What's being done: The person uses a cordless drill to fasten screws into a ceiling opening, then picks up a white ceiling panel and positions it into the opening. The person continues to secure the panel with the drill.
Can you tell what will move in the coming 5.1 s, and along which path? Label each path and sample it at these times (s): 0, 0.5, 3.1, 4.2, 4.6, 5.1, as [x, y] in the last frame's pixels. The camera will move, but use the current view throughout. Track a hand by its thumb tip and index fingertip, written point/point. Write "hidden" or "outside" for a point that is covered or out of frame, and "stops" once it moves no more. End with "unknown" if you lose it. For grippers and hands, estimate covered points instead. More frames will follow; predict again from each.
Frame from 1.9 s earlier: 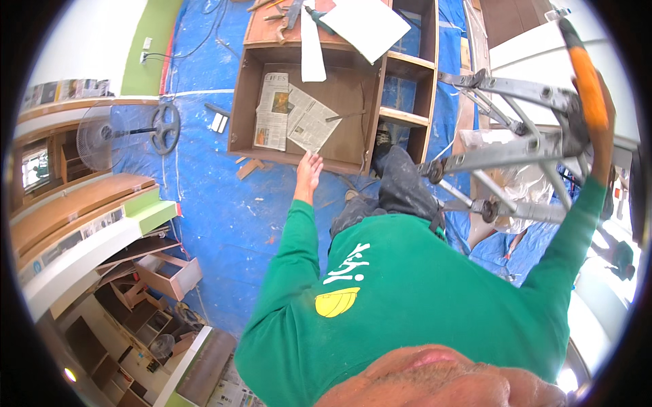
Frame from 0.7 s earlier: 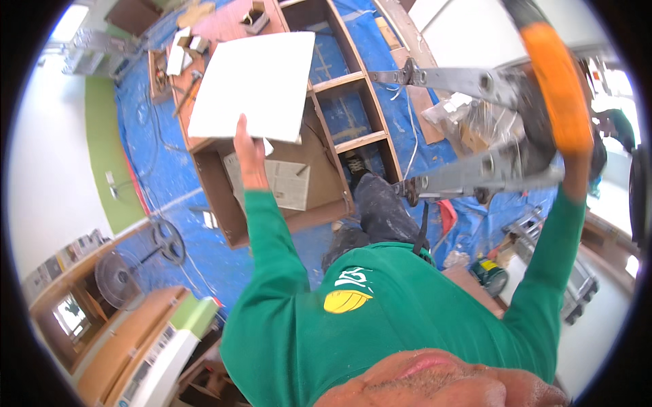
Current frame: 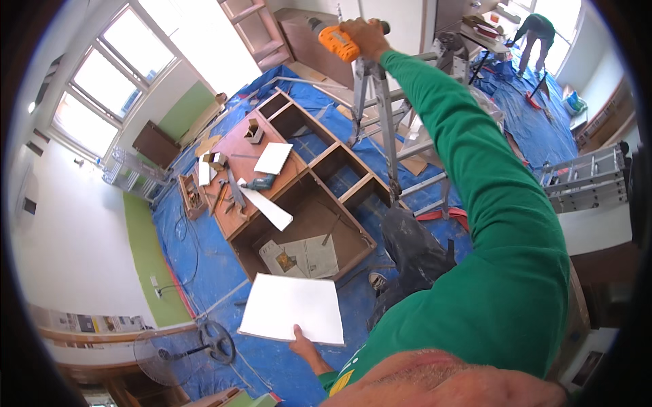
large white ceiling panel: [293, 309] [321, 308] [308, 101] outside outside outside
orange cordless drill: [338, 42] [443, 225] hidden [426, 43] [429, 44] [436, 47]
left hand: [296, 326]/[302, 330] [303, 312]/[297, 318] [344, 50]/[324, 53] [349, 58]/[341, 62] [350, 61]/[343, 69] [357, 65]/[349, 68]
right hand: [346, 41]/[339, 30] [440, 222]/[445, 208] [426, 32]/[423, 25] [436, 45]/[431, 36] [435, 47]/[431, 34] [442, 52]/[436, 41]

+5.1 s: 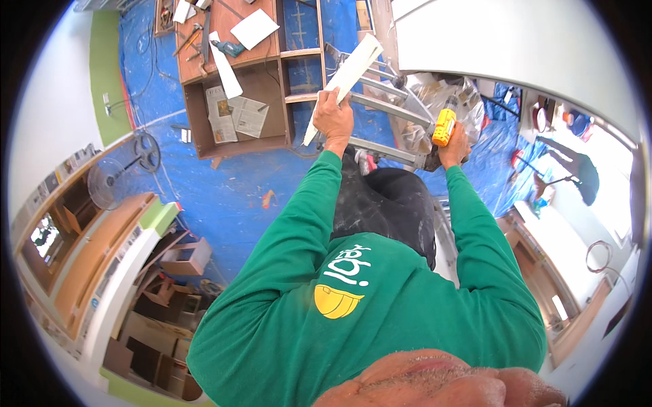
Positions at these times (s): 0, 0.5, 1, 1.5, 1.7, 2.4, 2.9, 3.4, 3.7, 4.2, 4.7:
large white ceiling panel: [344, 81] [344, 79] [340, 86] [337, 93] [337, 93] [303, 91] [205, 92] [423, 122] [458, 197] [461, 253] [469, 217]
orange cordless drill: [444, 125] [495, 136] [526, 104] [493, 87] [461, 149] [408, 142] [516, 57] [613, 159] [551, 183] [490, 200] [492, 136]
left hand: [347, 96]/[339, 90] [350, 94]/[342, 88] [347, 92]/[341, 87] [346, 97]/[341, 91] [345, 97]/[340, 92] [306, 95]/[301, 96] [177, 169]/[173, 150] [350, 176]/[345, 150] [379, 200]/[371, 166] [377, 278]/[363, 226] [270, 250]/[267, 238]
right hand: [441, 134]/[453, 123] [473, 135]/[485, 126] [477, 110]/[487, 86] [486, 102]/[472, 76] [473, 141]/[464, 122] [426, 159]/[428, 133] [463, 70]/[467, 45] [584, 164]/[605, 132] [533, 189]/[579, 174] [486, 208]/[535, 187] [503, 151]/[536, 131]

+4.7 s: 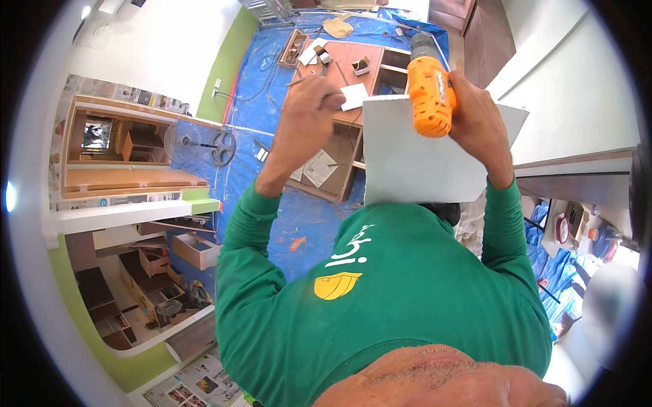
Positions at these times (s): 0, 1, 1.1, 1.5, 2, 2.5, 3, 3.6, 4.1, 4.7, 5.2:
large white ceiling panel: [433, 153] [377, 102] [375, 100] [380, 102] [365, 43] hidden hidden hidden hidden hidden hidden
orange cordless drill: [430, 94] [523, 96] [522, 96] [493, 83] [513, 60] hidden [388, 109] [438, 128] [437, 155] [368, 146] [374, 141]
left hand: [338, 95]/[339, 93] [315, 106]/[321, 101] [310, 104]/[317, 99] [299, 93]/[307, 92] [280, 63]/[251, 54] unknown
right hand: [442, 106]/[451, 90] [497, 96]/[511, 86] [495, 96]/[510, 85] [462, 83]/[469, 78] [475, 54]/[483, 48] outside [369, 128]/[370, 120] [423, 152]/[426, 143] [415, 160]/[416, 151] [362, 170]/[358, 160] [367, 163]/[365, 153]

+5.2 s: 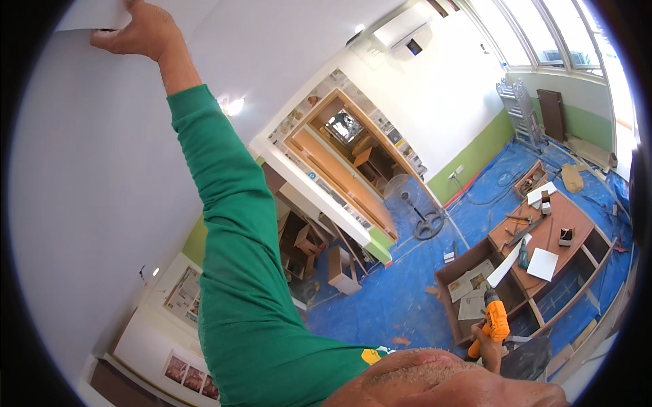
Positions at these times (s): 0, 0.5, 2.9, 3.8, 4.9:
large white ceiling panel: [112, 10] [121, 3] [364, 159] [326, 262] [347, 320]
orange cordless drill: [496, 318] [492, 317] [509, 312] [498, 337] [477, 347]
left hand: outside/[112, 14] outside/[111, 11] [288, 137]/[266, 141] [301, 269]/[284, 269] [321, 326]/[298, 327]
right hand: [475, 331]/[482, 322] [473, 331]/[480, 324] [509, 321]/[519, 317] [499, 347]/[505, 339] [488, 350]/[492, 342]

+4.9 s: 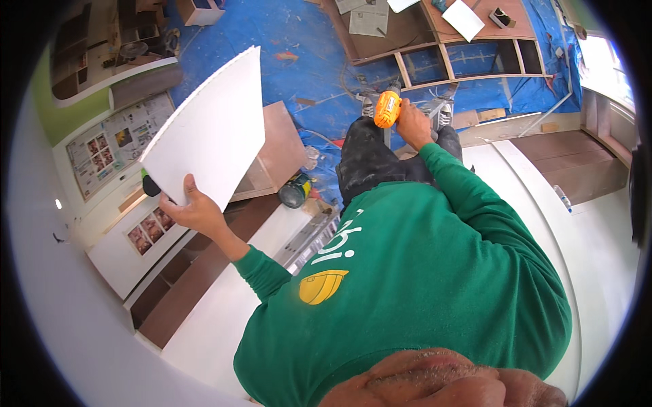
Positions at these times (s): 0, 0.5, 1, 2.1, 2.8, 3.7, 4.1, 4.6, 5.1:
large white ceiling panel: [211, 132] [214, 101] [241, 119] [285, 104] [295, 97] [305, 111] [305, 109] [313, 106] [314, 114]
orange cordless drill: [387, 109] [400, 101] [410, 150] [407, 134] [412, 130] [417, 130] [419, 130] [425, 133] [428, 132]
left hand: [188, 172]/[168, 187] [197, 137]/[177, 150] [224, 145]/[207, 155] [263, 130]/[242, 136] [275, 124]/[254, 128] [286, 138]/[267, 143] [288, 134]/[268, 139] [296, 131]/[277, 134] [298, 139]/[283, 142]
right hand: [400, 117]/[404, 107] [408, 111]/[413, 102] [417, 144]/[412, 129] [410, 133]/[408, 126] [410, 134]/[404, 118] [407, 128]/[406, 118] stops

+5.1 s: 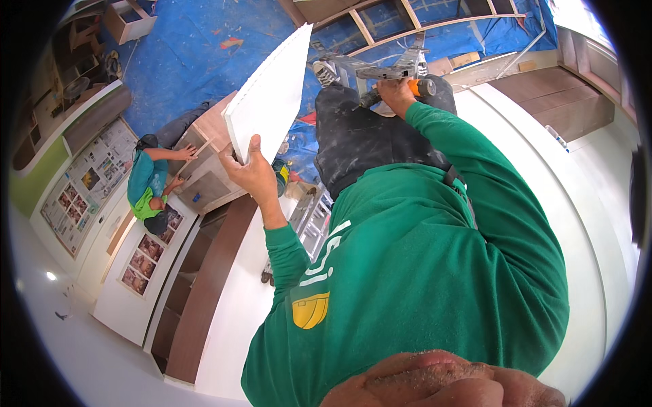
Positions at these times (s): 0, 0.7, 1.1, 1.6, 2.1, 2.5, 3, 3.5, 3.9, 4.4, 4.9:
large white ceiling panel: [269, 97] [276, 84] [275, 69] [276, 69] [281, 76] [294, 63] [295, 66] [284, 66] [292, 56] hidden hidden
orange cordless drill: [410, 89] [386, 88] [388, 86] [387, 85] [390, 81] [393, 84] [393, 84] [392, 72] [395, 72] hidden hidden
left hand: [256, 134]/[239, 142] [258, 123]/[241, 130] [254, 109]/[233, 117] [253, 109]/[229, 116] [257, 113]/[231, 117] [267, 99]/[242, 103] [268, 96]/[243, 99] [260, 98]/[237, 100] [258, 88]/[233, 87] unknown
right hand: [389, 90]/[383, 81] [403, 92]/[401, 79] [407, 91]/[408, 82] [407, 90]/[407, 80] [414, 87]/[414, 78] [411, 92]/[419, 75] [411, 92]/[419, 76] [409, 82]/[419, 67] [409, 79]/[423, 68] unknown

